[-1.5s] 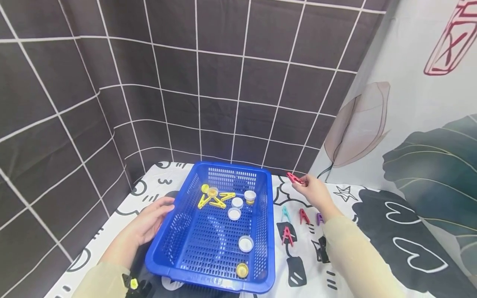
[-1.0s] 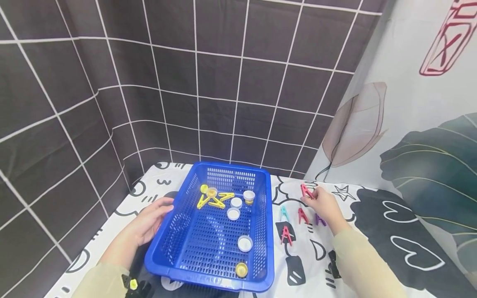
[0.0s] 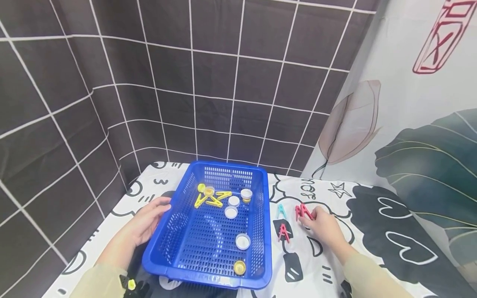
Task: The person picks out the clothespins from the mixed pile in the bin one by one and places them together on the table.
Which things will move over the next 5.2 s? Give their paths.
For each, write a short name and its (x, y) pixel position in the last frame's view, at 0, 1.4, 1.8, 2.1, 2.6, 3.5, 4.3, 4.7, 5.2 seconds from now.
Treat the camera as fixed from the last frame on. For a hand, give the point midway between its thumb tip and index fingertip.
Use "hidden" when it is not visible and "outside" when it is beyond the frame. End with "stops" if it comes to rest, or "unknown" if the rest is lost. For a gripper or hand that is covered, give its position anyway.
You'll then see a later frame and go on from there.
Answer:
red clothespin: (306, 212) (304, 231) (304, 231) (303, 231) (302, 229) (303, 233) stops
right hand: (310, 221) (309, 242) (307, 243) (308, 243) (308, 234) (287, 203) (259, 184) (245, 178) (241, 174)

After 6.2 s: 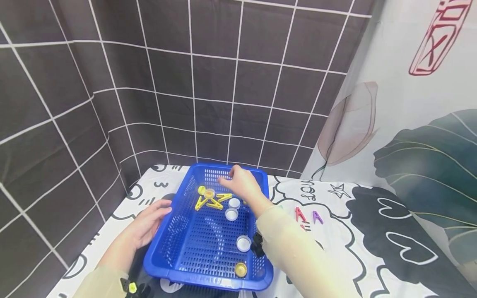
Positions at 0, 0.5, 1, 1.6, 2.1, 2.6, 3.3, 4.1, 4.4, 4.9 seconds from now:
right hand: (227, 179) (219, 189) (214, 194) (211, 200) (210, 203) (209, 204) (209, 211) (209, 209) stops

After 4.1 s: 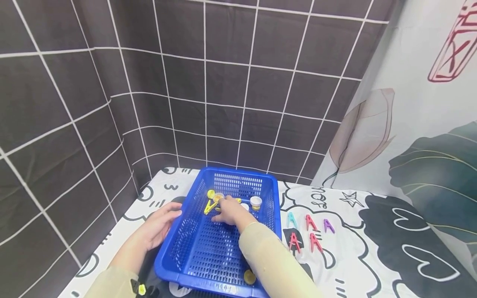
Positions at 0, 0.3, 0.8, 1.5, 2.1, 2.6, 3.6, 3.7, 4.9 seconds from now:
yellow clothespin: (218, 209) (218, 209) (218, 209) (219, 214) (217, 216) (215, 217) (219, 218) (219, 218) (235, 188)
right hand: (218, 213) (217, 213) (215, 211) (218, 214) (217, 223) (212, 225) (210, 216) (212, 214) (236, 188)

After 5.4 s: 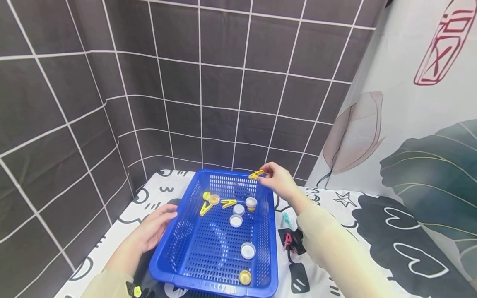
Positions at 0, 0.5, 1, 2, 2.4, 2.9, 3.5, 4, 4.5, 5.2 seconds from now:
yellow clothespin: (256, 175) (287, 173) (315, 184) (333, 220) (332, 233) (329, 242) stops
right hand: (263, 176) (295, 177) (322, 190) (340, 228) (339, 242) (336, 253) (335, 254) (335, 255) (335, 251) (325, 228)

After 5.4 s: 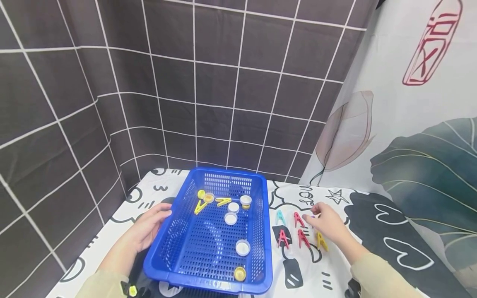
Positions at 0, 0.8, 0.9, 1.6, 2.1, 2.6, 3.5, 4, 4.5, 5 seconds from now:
white bottle cap: (233, 207) (233, 207) (233, 207) (233, 207) (233, 207) (233, 207) hidden hidden hidden (211, 214)
right hand: (311, 216) (282, 194) (278, 193) (255, 186) (244, 185) (235, 184) (226, 200) (224, 208) (221, 214) (210, 217)

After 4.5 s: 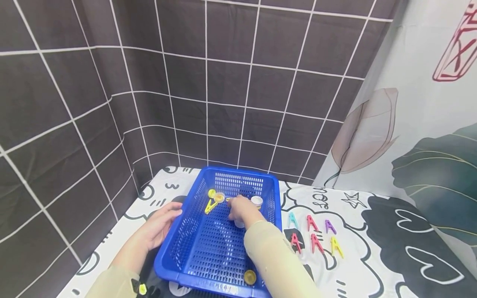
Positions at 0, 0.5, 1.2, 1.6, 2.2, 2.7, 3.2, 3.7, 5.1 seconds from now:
yellow clothespin: (228, 199) (228, 199) (228, 199) (228, 201) (224, 209) (225, 208) (224, 208) (225, 206) (252, 196)
right hand: (231, 214) (220, 218) (229, 206) (230, 206) (226, 209) (228, 213) (228, 214) (229, 212) (256, 198)

